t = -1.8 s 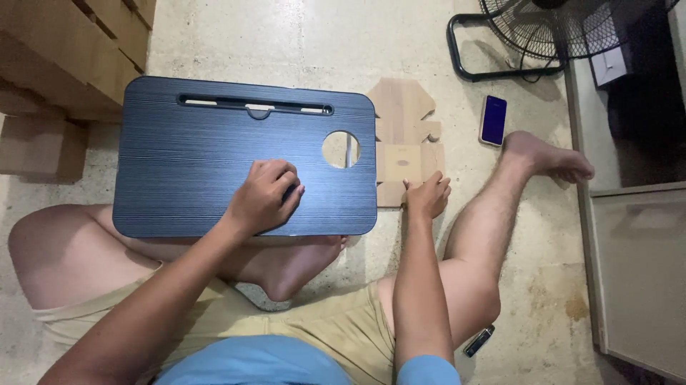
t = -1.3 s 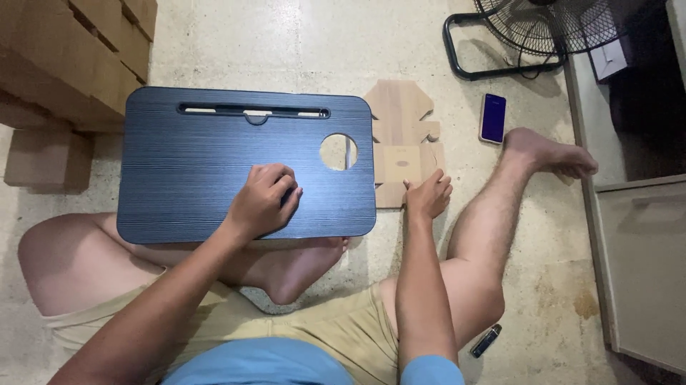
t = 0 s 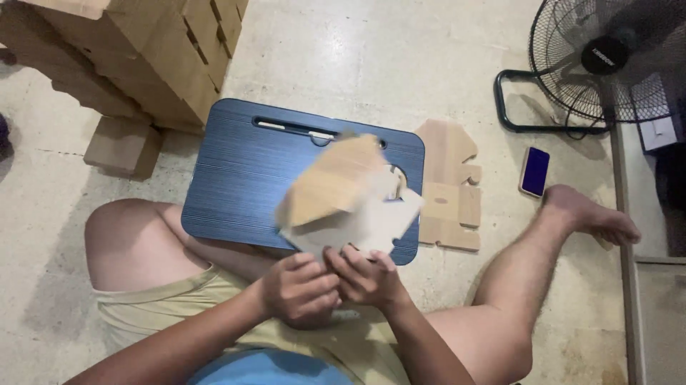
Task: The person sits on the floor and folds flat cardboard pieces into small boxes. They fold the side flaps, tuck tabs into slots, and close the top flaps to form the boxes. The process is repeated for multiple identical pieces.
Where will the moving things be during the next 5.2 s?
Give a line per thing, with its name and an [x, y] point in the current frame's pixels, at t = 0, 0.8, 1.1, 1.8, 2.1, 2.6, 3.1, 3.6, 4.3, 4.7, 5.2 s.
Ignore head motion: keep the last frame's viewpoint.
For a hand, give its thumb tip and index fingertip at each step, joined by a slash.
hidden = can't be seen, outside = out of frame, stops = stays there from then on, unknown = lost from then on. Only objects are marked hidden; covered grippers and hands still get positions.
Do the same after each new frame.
wood-patterned cardboard box blank: [345, 198] [305, 203] [305, 202] [285, 198] [287, 200] [286, 196] [287, 201] [286, 202] [321, 207] [340, 199] [308, 203]
left hand: [334, 302]/[328, 296] [328, 238]/[332, 200] [330, 238]/[335, 196] [324, 229]/[336, 195] [321, 226]/[325, 190] [323, 254]/[320, 243] outside [305, 381]/outside [338, 243]/[338, 198] [346, 210]/[352, 185] [285, 170]/[266, 153]
right hand: [330, 285]/[333, 270] [372, 231]/[408, 203] [359, 234]/[404, 202] [325, 247]/[342, 210] [325, 248]/[344, 210] [323, 248]/[343, 210] [325, 243]/[343, 209] [325, 244]/[343, 211] [404, 223]/[410, 207] [445, 214]/[418, 187] [304, 244]/[328, 201]

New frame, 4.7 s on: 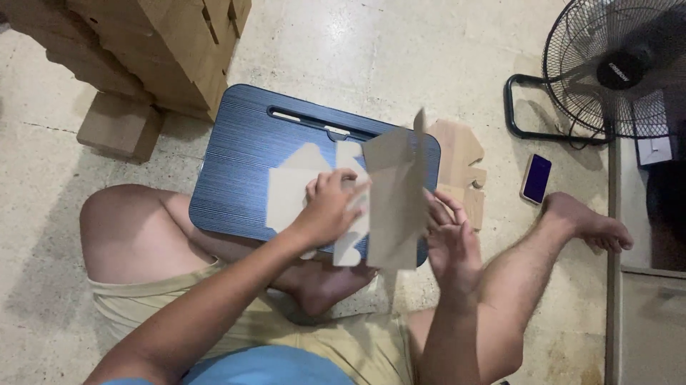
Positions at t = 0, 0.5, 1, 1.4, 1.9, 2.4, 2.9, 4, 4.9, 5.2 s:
wood-patterned cardboard box blank: [359, 199] [326, 201] [325, 199] [336, 197] [327, 204] [334, 203] [334, 202] [344, 198] [328, 208] [327, 207]
left hand: [363, 210]/[370, 184] [307, 166]/[285, 145] [297, 198]/[273, 169] [293, 217]/[323, 169] [363, 262]/[369, 216] [350, 245]/[365, 218] [262, 176]/[222, 154] [370, 304]/[386, 283] [333, 231]/[345, 198] [308, 214]/[324, 194]
right hand: [470, 224]/[440, 192] [319, 243]/[347, 199] [312, 230]/[345, 193] [396, 224]/[383, 189] [438, 214]/[411, 195] [356, 232]/[377, 191] [357, 224]/[374, 189] [351, 222]/[371, 185] [395, 248]/[413, 204] [396, 259]/[399, 213]

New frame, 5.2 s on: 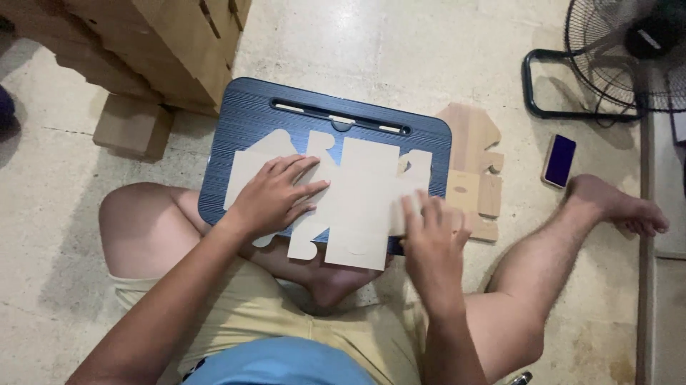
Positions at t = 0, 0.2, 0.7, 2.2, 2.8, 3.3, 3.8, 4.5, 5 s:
wood-patterned cardboard box blank: [332, 197] [331, 197] [329, 192] [324, 197] [331, 196] [335, 195] [333, 195] [324, 199] [314, 196]
left hand: [313, 204]/[330, 184] [314, 209]/[323, 185] [302, 193]/[314, 184] [256, 190]/[257, 184] [259, 182]/[260, 180] [258, 184]/[257, 185] [282, 199]/[262, 189] [307, 207]/[260, 184] [299, 201]/[244, 172]
right hand: [405, 248]/[406, 200] [342, 276]/[338, 222] [357, 229]/[366, 185] [275, 241]/[250, 210] [278, 211]/[277, 170] [283, 164]/[280, 139] [309, 183]/[297, 146] [305, 199]/[307, 179] [345, 186]/[360, 133]

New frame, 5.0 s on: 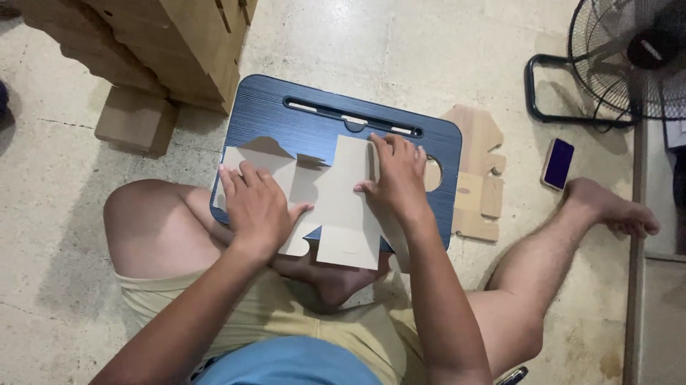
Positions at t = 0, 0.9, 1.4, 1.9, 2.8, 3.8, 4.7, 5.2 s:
left hand: [312, 204]/[257, 174] [328, 210]/[279, 178] [329, 207]/[278, 178] [327, 210]/[277, 178] [351, 221]/[354, 219] [328, 227]/[335, 225] [304, 258]/[318, 211] [314, 224]/[314, 220]
right hand: [357, 189]/[373, 137] [384, 182]/[379, 166] [402, 189]/[409, 163] [395, 222]/[397, 192] [404, 242]/[396, 244] [381, 227]/[377, 229] [371, 224]/[368, 225] [376, 225]/[364, 227]

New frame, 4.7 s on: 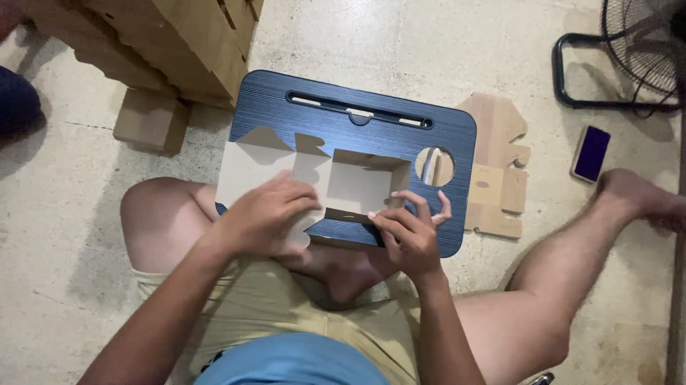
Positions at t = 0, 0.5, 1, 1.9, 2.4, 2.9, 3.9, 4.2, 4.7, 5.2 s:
wood-patterned cardboard box blank: [322, 183] [320, 181] [329, 175] [335, 171] [374, 162] [402, 158] [390, 155] stops
left hand: [306, 253]/[319, 206] [314, 219]/[314, 215] [340, 212]/[341, 213] [360, 259]/[334, 212] [338, 204]/[344, 199] [357, 200]/[365, 196] [345, 195]/[353, 189] [342, 194]/[345, 175] [319, 182]/[317, 184] [334, 192]/[331, 193]
right hand: [371, 219]/[367, 220] [378, 220]/[365, 222] [377, 219]/[365, 224] [388, 215]/[365, 211] [371, 214]/[361, 221] [385, 198]/[390, 199] [379, 193]/[367, 194] [387, 193]/[370, 192] [383, 190]/[368, 188] [392, 190]/[377, 186]

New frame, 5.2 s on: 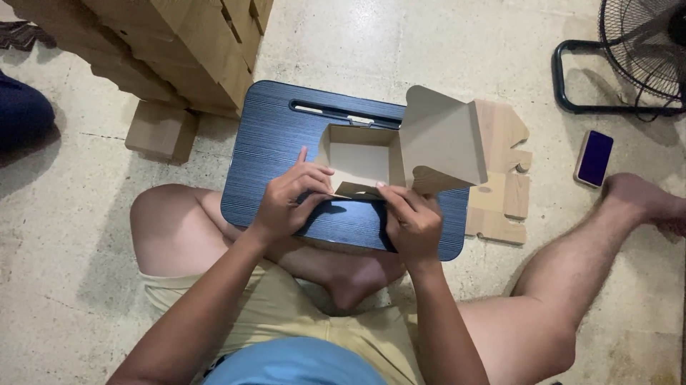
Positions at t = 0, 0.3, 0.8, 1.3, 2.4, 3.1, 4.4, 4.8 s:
wood-patterned cardboard box blank: [392, 157] [394, 157] [385, 158] [388, 158] [401, 170] [361, 179] [369, 225] [350, 195]
left hand: [333, 195]/[331, 196] [330, 203]/[327, 200] [346, 192]/[342, 189] [351, 193]/[350, 188] [367, 226]/[333, 167] [351, 210]/[305, 145] [355, 268]/[357, 178] [307, 152]/[343, 171]
right hand: [391, 193]/[376, 190] [382, 196]/[375, 190] [382, 196]/[366, 194] [378, 196]/[363, 196] [373, 199]/[371, 200] [406, 207]/[445, 191] [390, 262]/[392, 232] [348, 252]/[384, 205]

